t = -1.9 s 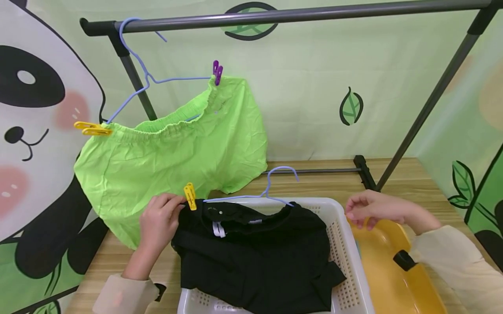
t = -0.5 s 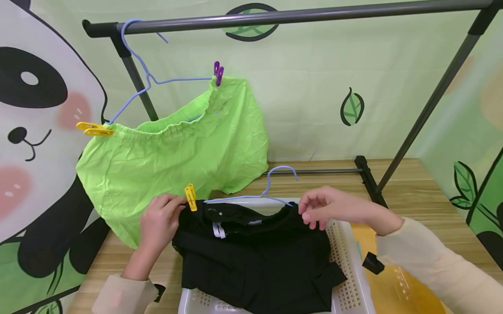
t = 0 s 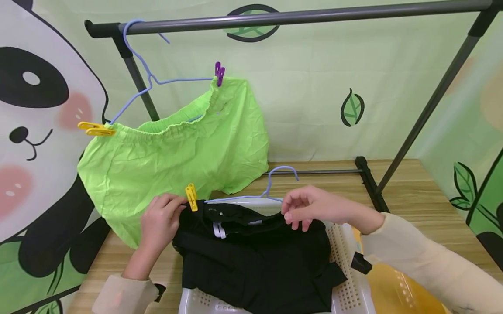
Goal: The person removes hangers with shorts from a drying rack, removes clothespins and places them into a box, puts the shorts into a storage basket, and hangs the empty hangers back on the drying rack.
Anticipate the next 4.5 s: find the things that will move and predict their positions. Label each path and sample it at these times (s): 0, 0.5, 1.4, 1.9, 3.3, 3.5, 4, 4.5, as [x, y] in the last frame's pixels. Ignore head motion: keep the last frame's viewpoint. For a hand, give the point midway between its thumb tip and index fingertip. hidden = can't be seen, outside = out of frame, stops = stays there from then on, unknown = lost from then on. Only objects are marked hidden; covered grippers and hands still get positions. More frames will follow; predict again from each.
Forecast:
blue wire hanger: [263, 198] [263, 199] [266, 200] [268, 202] [279, 183] stops
right hand: [280, 211] [265, 213] [241, 195] [229, 183] [204, 186] [201, 187] [198, 187] [197, 187]

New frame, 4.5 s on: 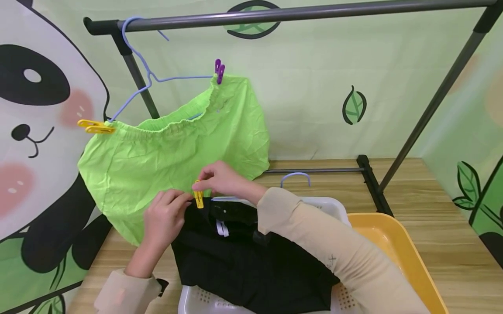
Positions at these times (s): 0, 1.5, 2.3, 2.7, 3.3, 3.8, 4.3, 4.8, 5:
yellow clothespin: [199, 195] [201, 193] [203, 185] [203, 183] [215, 173] [215, 177] [217, 183] [227, 194] [229, 199]
blue wire hanger: [282, 183] [280, 183] [279, 184] [278, 185] [258, 196] [257, 196] [258, 196] [271, 192] [271, 192]
right hand: [197, 185] [204, 180] [208, 174] [210, 171] [219, 162] [218, 165] [220, 170] [225, 180] [228, 185]

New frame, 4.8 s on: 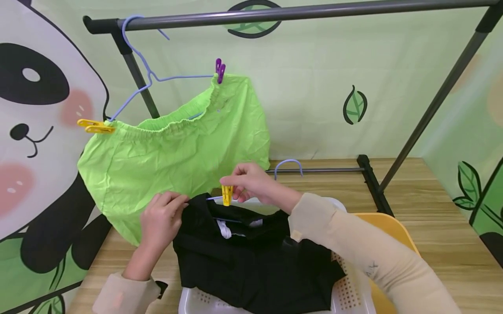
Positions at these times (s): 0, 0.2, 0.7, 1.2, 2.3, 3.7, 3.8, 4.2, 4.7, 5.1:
yellow clothespin: [227, 194] [230, 199] [245, 212] [260, 217] [302, 212] [353, 217] [356, 220] [363, 225] [367, 234] [369, 239]
right hand: [226, 180] [228, 185] [241, 196] [254, 201] [291, 198] [335, 203] [337, 205] [346, 210] [349, 217] [350, 223]

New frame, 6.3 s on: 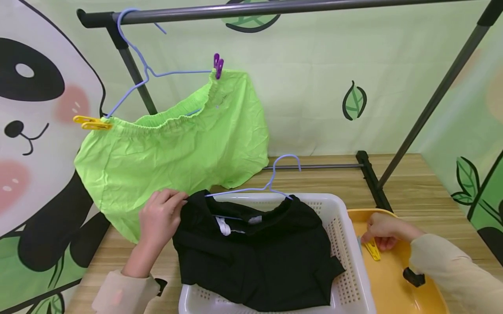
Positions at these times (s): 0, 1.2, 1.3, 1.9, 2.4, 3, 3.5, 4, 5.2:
right hand: [354, 234] [353, 235] [354, 233] [354, 212] [323, 200] [300, 193] [290, 192] stops

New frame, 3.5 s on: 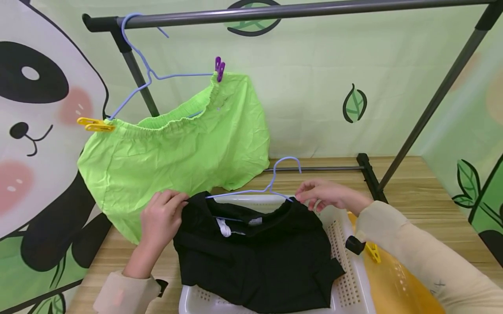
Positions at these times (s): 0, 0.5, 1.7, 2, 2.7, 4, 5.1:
black shorts: [256, 254] [256, 254] [259, 251] [263, 250] [266, 248] [268, 247] [257, 243]
blue wire hanger: [267, 193] [265, 194] [264, 186] [265, 184] [266, 184] [260, 188] [239, 186]
left hand: [190, 193] [189, 194] [185, 191] [188, 190] [204, 186] [227, 182] [206, 181]
right hand: [290, 194] [287, 197] [288, 195] [291, 192] [294, 194] [293, 194] [321, 197]

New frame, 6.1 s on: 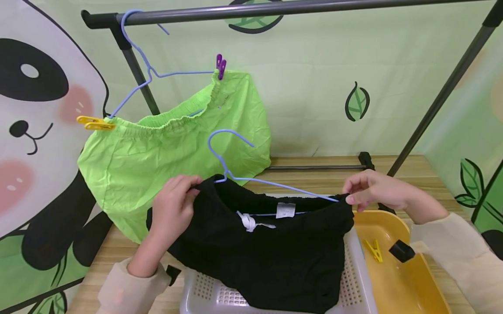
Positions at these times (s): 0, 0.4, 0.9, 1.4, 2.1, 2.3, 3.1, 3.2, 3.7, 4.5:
black shorts: [256, 243] [255, 243] [255, 245] [255, 250] [252, 252] [253, 251] [254, 253] stops
blue wire hanger: [231, 184] [232, 184] [231, 179] [238, 187] [239, 188] [240, 188] [251, 189] [253, 189] [256, 187] [279, 176]
left hand: [201, 182] [201, 183] [202, 181] [210, 187] [210, 189] [212, 188] [220, 189] stops
right hand: [335, 197] [336, 200] [330, 209] [321, 220] [328, 197] [320, 197] [303, 193] [303, 192] [305, 183] [324, 172]

